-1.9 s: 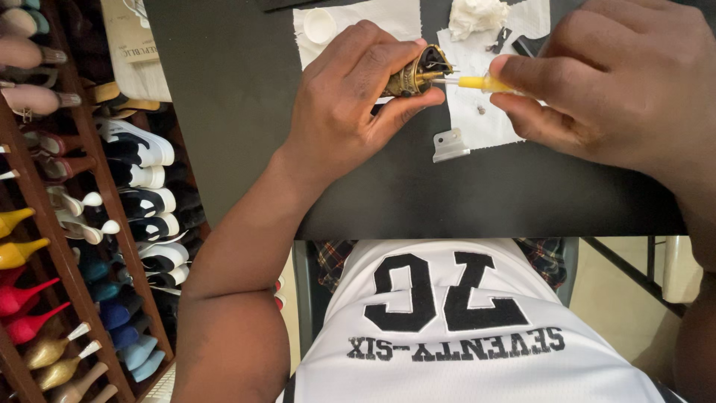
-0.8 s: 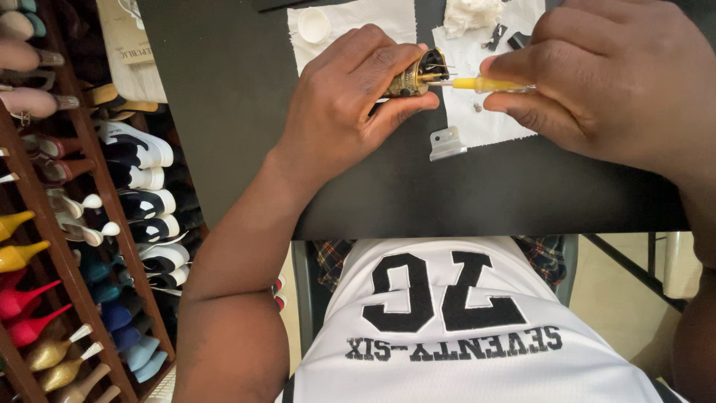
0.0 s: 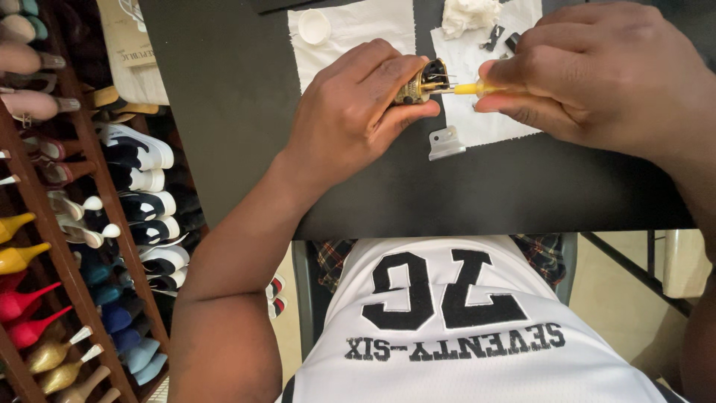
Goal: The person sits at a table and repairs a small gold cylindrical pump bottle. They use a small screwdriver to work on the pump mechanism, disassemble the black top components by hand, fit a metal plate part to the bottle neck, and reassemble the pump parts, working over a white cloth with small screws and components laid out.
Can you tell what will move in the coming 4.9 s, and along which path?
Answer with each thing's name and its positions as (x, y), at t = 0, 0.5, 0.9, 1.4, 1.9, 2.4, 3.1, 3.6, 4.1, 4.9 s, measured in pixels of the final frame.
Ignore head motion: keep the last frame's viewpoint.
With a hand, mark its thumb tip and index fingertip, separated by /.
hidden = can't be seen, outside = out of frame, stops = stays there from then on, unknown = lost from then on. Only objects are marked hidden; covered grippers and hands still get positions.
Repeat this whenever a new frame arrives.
gold cylindrical device body: (408, 88) (409, 84) (396, 84) (395, 83) (410, 85) (411, 84) (407, 70) (379, 60) (369, 63) (385, 60)
small yellow screwdriver with clear handle: (483, 88) (491, 82) (499, 81) (489, 79) (476, 84) (473, 79) (479, 65) (519, 22) (534, 41) (523, 120)
left hand: (435, 113)/(421, 57) (434, 105)/(417, 48) (437, 101)/(409, 51) (435, 98)/(408, 50) (430, 99)/(421, 48) (430, 93)/(415, 46) (433, 86)/(417, 24) (423, 76)/(385, 10) (407, 70)/(387, 34) (397, 64)/(399, 49)
right hand: (488, 118)/(511, 82) (484, 104)/(496, 67) (491, 115)/(501, 63) (499, 114)/(494, 60) (488, 122)/(502, 73) (481, 94)/(497, 72) (497, 73)/(502, 71) (516, 60)/(520, 36) (538, 68)/(547, 40) (542, 145)/(538, 117)

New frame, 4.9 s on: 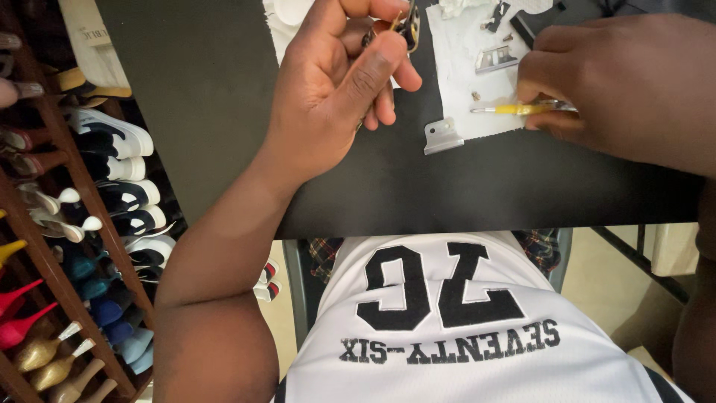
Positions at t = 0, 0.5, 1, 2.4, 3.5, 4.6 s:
gold cylindrical device body: (375, 39) (359, 59) (289, 23) (356, 71) (382, 73) (385, 107)
small black plastic slotted piece: (496, 17) (496, 17) (496, 17) (496, 17) (496, 17) (467, 79)
left hand: (388, 44)/(390, 27) (406, 55)/(377, 25) (340, 2)/(307, 23) (399, 77)/(370, 41) (425, 84)/(400, 43) (431, 123)/(417, 78)
right hand: (539, 127)/(536, 98) (546, 30)/(560, 26) (494, 43)/(521, 4) (586, 64)/(598, 47) (521, 67)/(524, 55) (472, 106)/(482, 84)

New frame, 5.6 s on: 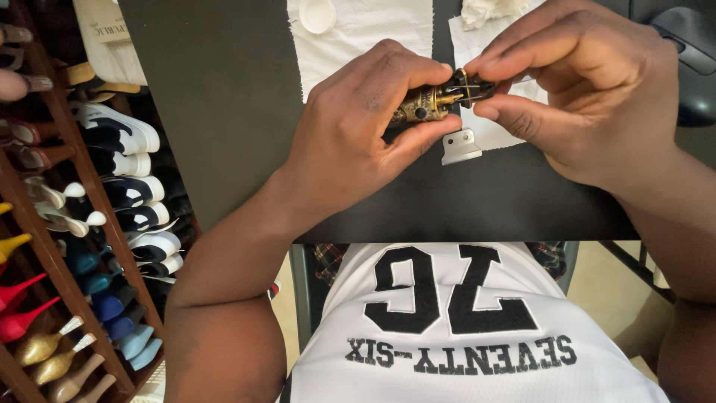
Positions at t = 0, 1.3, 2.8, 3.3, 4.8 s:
gold cylindrical device body: (412, 110) (414, 110) (428, 105) (437, 102) (453, 96)
small black plastic slotted piece: (480, 86) (489, 82) (482, 82) (477, 79) (486, 69)
left hand: (457, 125)/(438, 74) (459, 123)/(442, 74) (456, 117)/(435, 75) (453, 115)/(434, 70) (448, 102)/(442, 58)
right hand: (484, 109)/(495, 69) (493, 107)/(507, 78) (490, 97)/(493, 64) (489, 89)/(486, 62) (496, 81)/(498, 56)

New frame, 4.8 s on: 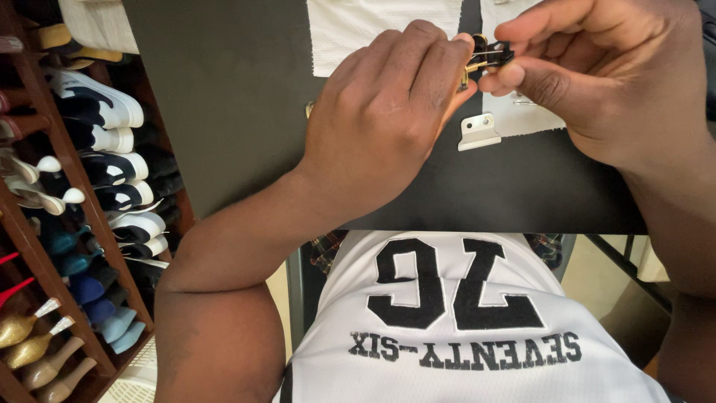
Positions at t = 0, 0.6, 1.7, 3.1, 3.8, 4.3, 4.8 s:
gold cylindrical device body: (462, 81) (467, 81) (456, 85) (452, 81) (448, 79) stops
small black plastic slotted piece: (498, 54) (501, 59) (491, 56) (489, 49) (486, 46) (489, 44) (483, 48)
left hand: (456, 87)/(455, 38) (458, 89)/(458, 44) (471, 98)/(451, 60) (480, 97)/(488, 17) (481, 92)/(482, 18) (484, 90)/(483, 17) (481, 92)/(478, 25)

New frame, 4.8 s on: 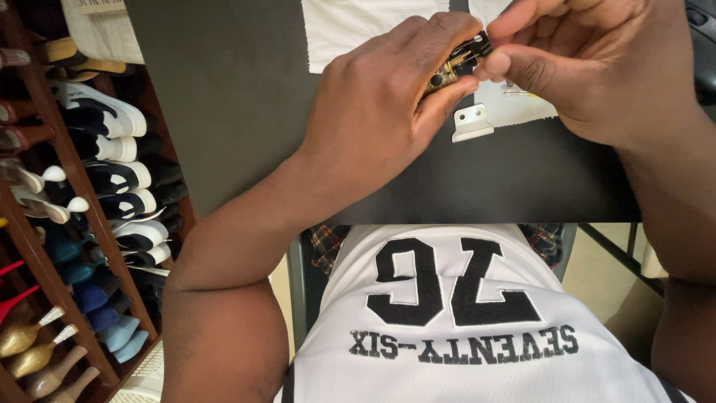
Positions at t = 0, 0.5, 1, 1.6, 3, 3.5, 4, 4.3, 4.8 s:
small black plastic slotted piece: (479, 45) (479, 42) (479, 38) (477, 32) (486, 31) (491, 28) (498, 31) (500, 29) (500, 22)
left hand: (478, 88)/(473, 21) (470, 86)/(472, 11) (473, 81)/(472, 10) (476, 73)/outside (480, 79)/outside (486, 75)/(483, 11) (498, 89)/(477, 5) (506, 86)/outside (503, 88)/(488, 10)
right hand: (490, 59)/(495, 38) (493, 56)/(492, 24) (495, 49)/(500, 30) (499, 56)/(508, 37) (504, 36)/(502, 27) (510, 28)/(510, 19) (504, 47)/(515, 18) (505, 47)/(516, 21) (525, 46)/(523, 35)

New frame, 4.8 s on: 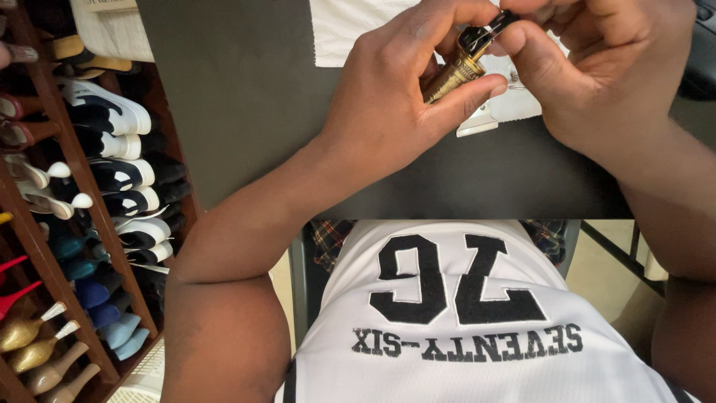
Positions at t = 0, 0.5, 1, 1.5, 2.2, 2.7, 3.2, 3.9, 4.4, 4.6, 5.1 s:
left hand: (505, 87)/(490, 9) (500, 79)/(486, 22) (494, 78)/(479, 24) (491, 76)/(476, 28) (491, 79)/(473, 26) (495, 73)/(476, 31) (496, 73)/(478, 33) (498, 78)/(484, 36) (497, 79)/(481, 33) (498, 81)/(480, 37) (498, 79)/(483, 25)
right hand: (527, 45)/(525, 35) (518, 34)/(514, 20) (520, 31)/(513, 18) (527, 31)/(517, 21) (524, 32)/(519, 26) (525, 27)/(514, 20) (512, 41)/(512, 33) (537, 38)/(533, 33) (548, 32)/(524, 33) (536, 34)/(525, 27) (526, 28)/(517, 34)

